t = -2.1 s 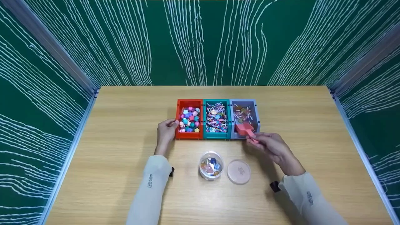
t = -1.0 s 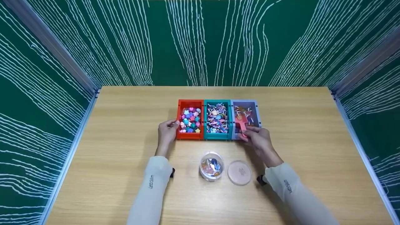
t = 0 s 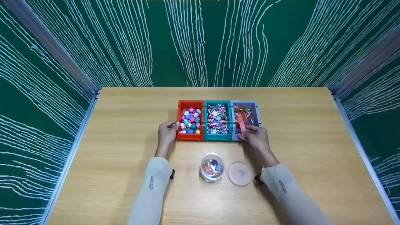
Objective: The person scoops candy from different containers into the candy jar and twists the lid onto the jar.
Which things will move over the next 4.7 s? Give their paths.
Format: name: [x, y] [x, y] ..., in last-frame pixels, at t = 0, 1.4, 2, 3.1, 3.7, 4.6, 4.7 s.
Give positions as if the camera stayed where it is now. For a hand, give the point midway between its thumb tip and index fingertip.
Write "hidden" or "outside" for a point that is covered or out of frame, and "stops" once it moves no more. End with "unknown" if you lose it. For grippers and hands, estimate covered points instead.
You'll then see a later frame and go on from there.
pink plastic scoop: [241, 121] [243, 119] [243, 119] [247, 121] [251, 127] [247, 142] [246, 143]
left hand: [186, 121] [186, 120] [185, 121] [186, 121] [186, 121] [199, 139] [203, 143]
right hand: [253, 128] [255, 129] [256, 130] [260, 133] [266, 139] [267, 156] [266, 157]

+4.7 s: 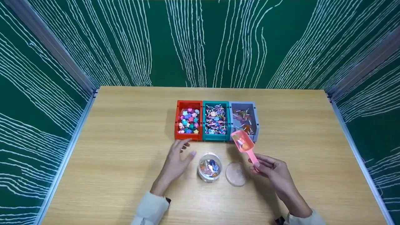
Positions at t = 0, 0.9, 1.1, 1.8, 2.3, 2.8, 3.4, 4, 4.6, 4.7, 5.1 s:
pink plastic scoop: [244, 144] [231, 158] [228, 162] [225, 167] [224, 167] [224, 167] [226, 167] [242, 151] [251, 143] [251, 142] [248, 139]
left hand: [202, 143] [220, 165] [221, 165] [221, 165] [220, 165] [220, 165] [220, 165] [221, 165] [191, 132] [186, 126] [186, 120]
right hand: [264, 158] [254, 171] [251, 174] [248, 177] [247, 177] [247, 177] [250, 176] [265, 165] [269, 157] [269, 155] [263, 150]

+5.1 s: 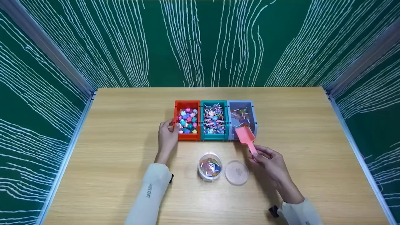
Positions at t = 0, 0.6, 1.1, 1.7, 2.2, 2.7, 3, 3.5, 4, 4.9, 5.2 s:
pink plastic scoop: [247, 137] [246, 135] [245, 131] [243, 127] [241, 123] [240, 121] [241, 122] [241, 122] [242, 120] [244, 125] [245, 130]
right hand: [262, 149] [256, 144] [255, 136] [252, 127] [250, 129] [251, 128] [251, 129] [253, 132] [254, 132] [259, 138] [260, 143]

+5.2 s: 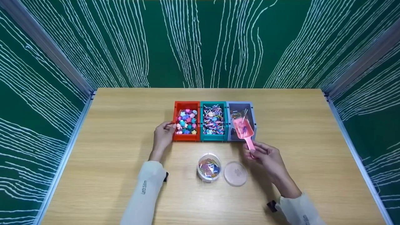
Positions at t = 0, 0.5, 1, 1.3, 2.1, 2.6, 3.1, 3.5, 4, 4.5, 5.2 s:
pink plastic scoop: [244, 131] [240, 141] [230, 153] [226, 161] [221, 169] [222, 168] [224, 168] [228, 162] [231, 148] [227, 141] [221, 138]
left hand: [182, 123] [194, 137] [216, 163] [219, 164] [218, 165] [218, 165] [218, 165] [218, 163] [186, 129] [184, 122] [183, 122]
right hand: [259, 144] [257, 156] [250, 167] [248, 173] [244, 178] [245, 175] [248, 171] [254, 168] [253, 161] [245, 154] [238, 147]

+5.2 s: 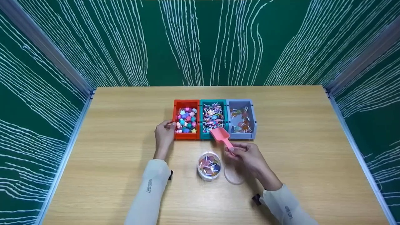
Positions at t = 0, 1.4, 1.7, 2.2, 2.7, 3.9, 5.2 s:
pink plastic scoop: [221, 136] [215, 127] [214, 126] [214, 124] [215, 123] [216, 122] [223, 146]
scoopful of swirl lollipop candies: hidden [211, 120] [211, 119] [211, 117] [213, 118] [213, 118] [218, 142]
right hand: [238, 145] [228, 135] [228, 136] [227, 134] [229, 135] [229, 133] [244, 161]

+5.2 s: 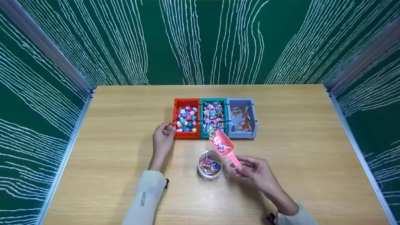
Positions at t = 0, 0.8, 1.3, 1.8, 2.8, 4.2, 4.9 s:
pink plastic scoop: [224, 146] [225, 159] [224, 165] [225, 166] [223, 163] [225, 136] [220, 133]
scoopful of swirl lollipop candies: [218, 141] [217, 155] [216, 161] [218, 161] [213, 161] hidden hidden
left hand: [182, 125] [218, 159] [220, 162] [220, 163] [220, 163] [183, 120] [182, 119]
right hand: [245, 161] [248, 173] [248, 177] [249, 176] [247, 164] [243, 147] [235, 144]

